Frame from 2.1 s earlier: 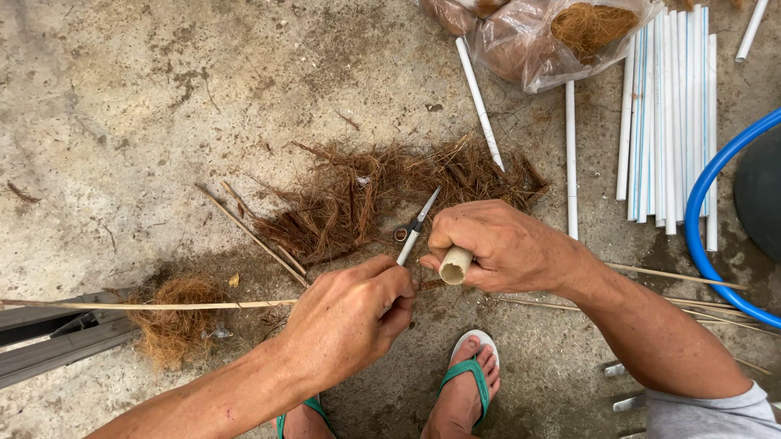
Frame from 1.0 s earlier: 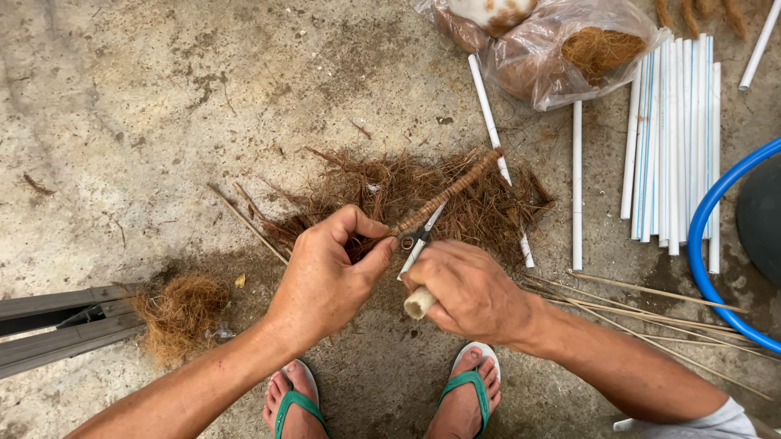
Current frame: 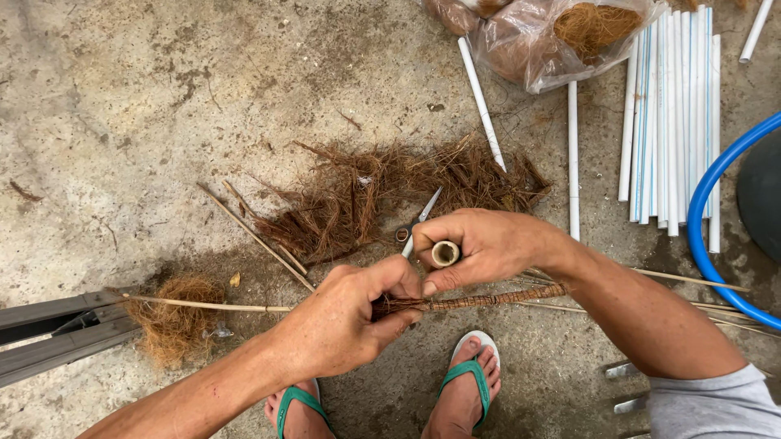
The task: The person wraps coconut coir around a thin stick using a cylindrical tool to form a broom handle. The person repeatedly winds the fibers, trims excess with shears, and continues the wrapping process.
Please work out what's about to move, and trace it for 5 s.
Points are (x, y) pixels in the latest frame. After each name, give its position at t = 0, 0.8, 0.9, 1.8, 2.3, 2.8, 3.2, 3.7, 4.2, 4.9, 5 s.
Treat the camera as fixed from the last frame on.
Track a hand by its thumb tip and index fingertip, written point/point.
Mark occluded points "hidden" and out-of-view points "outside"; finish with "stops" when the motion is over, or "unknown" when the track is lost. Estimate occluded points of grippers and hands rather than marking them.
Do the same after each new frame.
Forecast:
thin stick wrapped with coir: (397, 305) (386, 235) (384, 242) (395, 305) (393, 231) (390, 225) (396, 244) (398, 313) (414, 222) (443, 208) (444, 209)
short cream tube spool: (444, 254) (410, 310) (399, 323) (438, 239) (442, 240) (412, 285) (410, 331) (442, 252) (466, 222) (499, 222) (501, 222)
left hand: (416, 319)/(418, 297) (380, 250)/(371, 249) (379, 251)/(370, 251) (411, 316)/(400, 315) (390, 248)/(379, 236) (387, 237)/(382, 232) (391, 259)/(384, 256) (419, 327)/(402, 311) (409, 241)/(391, 223) (422, 234)/(426, 208) (422, 236)/(429, 216)
right hand: (433, 294)/(440, 274) (390, 305)/(402, 298) (398, 315)/(403, 300) (424, 280)/(444, 266) (413, 256)/(423, 248) (392, 281)/(409, 274) (412, 301)/(415, 299) (432, 295)/(446, 277) (439, 235)/(426, 222) (441, 221)/(437, 236) (447, 226)/(432, 229)

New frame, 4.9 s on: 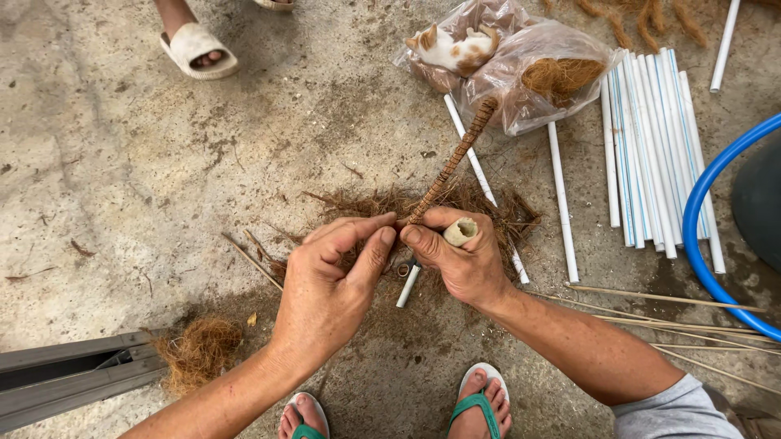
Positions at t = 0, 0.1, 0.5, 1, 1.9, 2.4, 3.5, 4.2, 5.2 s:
thin stick wrapped with coir: (408, 221) (409, 222) (407, 235) (401, 254) (402, 251) (406, 249) (406, 262) (409, 267) (405, 260)
short cream tube spool: (460, 232) (462, 232) (461, 241) (453, 253) (455, 247) (460, 249) (466, 258) (468, 260) (461, 262)
left hand: (386, 238)/(392, 220) (387, 240)/(395, 227) (386, 261)/(396, 255) (388, 273)/(404, 273) (390, 275)/(408, 269) (395, 269)/(414, 281) (397, 270)/(408, 295) (396, 272)/(412, 291) (407, 302)/(395, 268)
right hand: (410, 233)/(411, 248) (415, 237)/(406, 242) (412, 250)/(407, 256) (405, 267)/(399, 261) (409, 260)/(402, 256) (418, 261)/(406, 264) (431, 267)/(419, 265) (423, 276)/(408, 260) (417, 263)/(405, 256)

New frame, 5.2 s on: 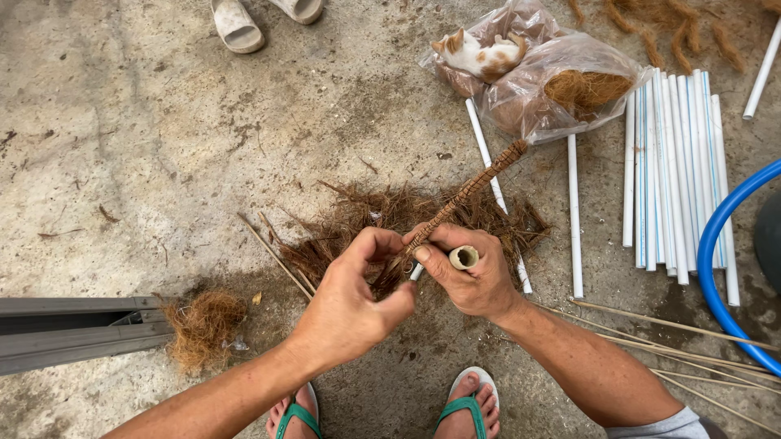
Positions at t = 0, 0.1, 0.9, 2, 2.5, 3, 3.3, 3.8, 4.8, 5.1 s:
thin stick wrapped with coir: (410, 250) (406, 248) (412, 244) (414, 251) (424, 231) (459, 231) (451, 230) (438, 229) (384, 257) (360, 262)
short cream tube spool: (464, 257) (454, 264) (467, 259) (476, 255) (477, 227) (516, 218) (507, 215) (490, 211) (422, 233) (395, 236)
left hand: (407, 290)/(400, 257) (414, 280)/(397, 243) (404, 264)/(402, 250) (408, 258)/(405, 256) (388, 224)/(393, 216) (353, 248)/(346, 246) (356, 240)/(354, 242) (361, 243)/(358, 241) (324, 230)/(330, 231) (333, 231)/(341, 230)
right hand: (421, 254)/(410, 246) (412, 261)/(402, 251) (421, 253)/(411, 242) (429, 252)/(419, 239) (436, 228)/(427, 225) (480, 217)/(473, 215) (471, 216)/(465, 216) (456, 216)/(448, 213) (393, 249)/(386, 253) (366, 250)/(355, 247)

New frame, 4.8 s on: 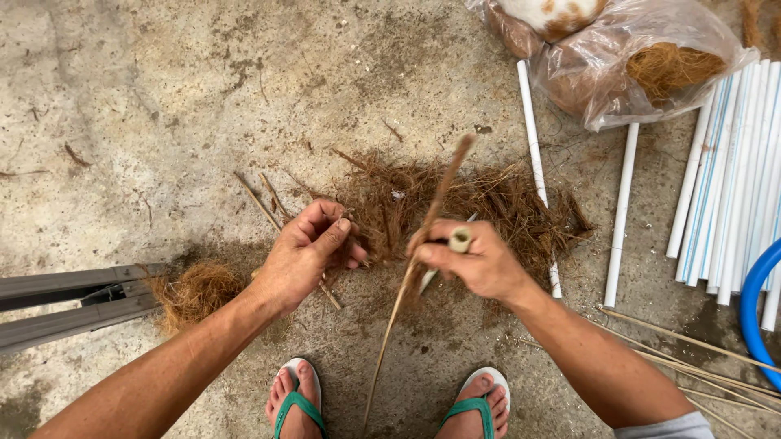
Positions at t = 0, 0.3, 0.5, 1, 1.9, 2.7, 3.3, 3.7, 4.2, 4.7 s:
thin stick wrapped with coir: (412, 262) (387, 272) (406, 254) (427, 255) (429, 267) (432, 265) (432, 267) (432, 267) (438, 267) (447, 267)
short cream tube spool: (460, 239) (431, 244) (451, 229) (494, 229) (498, 261) (502, 255) (498, 257) (502, 252) (508, 254) (505, 263)
small strand of coir fibers: (351, 238) (358, 227) (361, 231) (354, 259) (417, 253) (411, 240) (408, 243) (424, 257) (428, 262) (442, 276)
left hand: (343, 223)/(349, 224) (356, 230)/(365, 228) (352, 234)/(362, 230) (339, 246)/(350, 242) (414, 266)/(419, 256) (400, 248)/(410, 249) (394, 238)/(405, 252) (414, 261)/(422, 256) (418, 276)/(429, 254) (432, 284)/(438, 277)
right hand: (425, 255)/(414, 255) (397, 261)/(380, 249) (419, 240)/(404, 220) (455, 233)/(440, 228) (448, 267)/(438, 256) (452, 259)/(441, 249) (451, 262)/(440, 252) (454, 260)/(441, 247) (465, 260)/(452, 247) (458, 272)/(449, 265)

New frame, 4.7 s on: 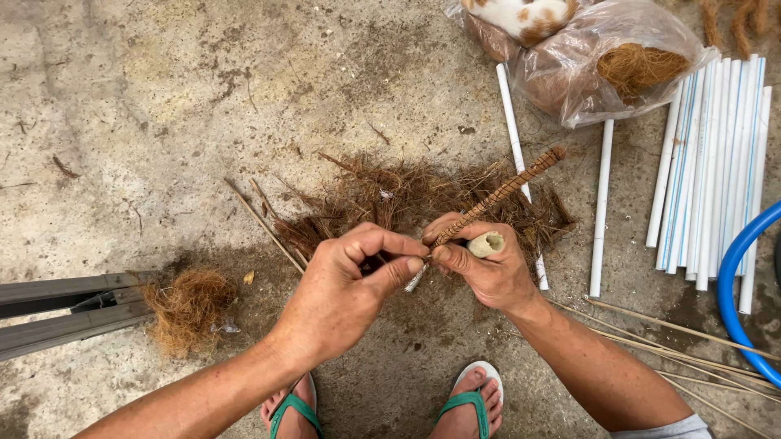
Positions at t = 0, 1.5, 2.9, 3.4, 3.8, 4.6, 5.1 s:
short cream tube spool: (486, 245) (482, 252) (475, 257) (469, 258) (478, 244) (481, 251) (481, 252)
small strand of coir fibers: (426, 257) (412, 258) hidden hidden (398, 269) (383, 340) (364, 349)
left hand: (417, 265)/(422, 259) (420, 272)/(417, 254) (412, 265)/(415, 265) (412, 260)/(409, 255) (396, 241)/(412, 251) (411, 271)/(414, 272) (411, 269)/(407, 273)
right hand: (442, 256)/(433, 250) (439, 262)/(426, 255) (430, 259)/(418, 253) (424, 253)/(418, 250) (433, 245)/(422, 237) (435, 254)/(424, 245) (436, 257)/(423, 246)

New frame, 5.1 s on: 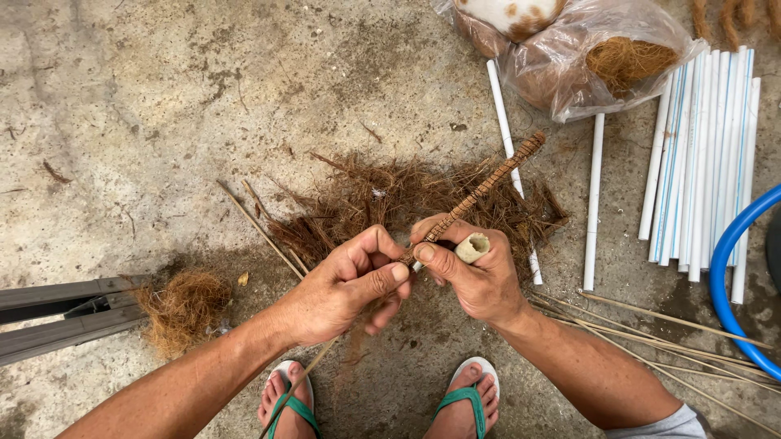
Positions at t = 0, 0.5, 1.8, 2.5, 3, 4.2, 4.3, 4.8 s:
thin stick wrapped with coir: (411, 256) (421, 245) (385, 231) (391, 253) (355, 330) (391, 255) (392, 256) (364, 309)
short cream tube spool: (472, 248) (470, 251) (435, 292) (419, 335) (450, 255) (411, 333) (407, 346) (442, 326)
left hand: (401, 267)/(398, 271) (403, 260)/(403, 269) (387, 242)/(380, 253) (389, 266)/(378, 281) (420, 328)/(396, 340) (391, 268)/(389, 274) (388, 267)/(384, 273) (406, 311)/(387, 316)
right hand: (427, 254)/(414, 243) (425, 255)/(415, 246) (407, 281)/(423, 274) (413, 316)/(419, 303) (433, 286)/(454, 271) (388, 324)/(412, 317) (383, 327)/(409, 323) (411, 303)/(428, 300)

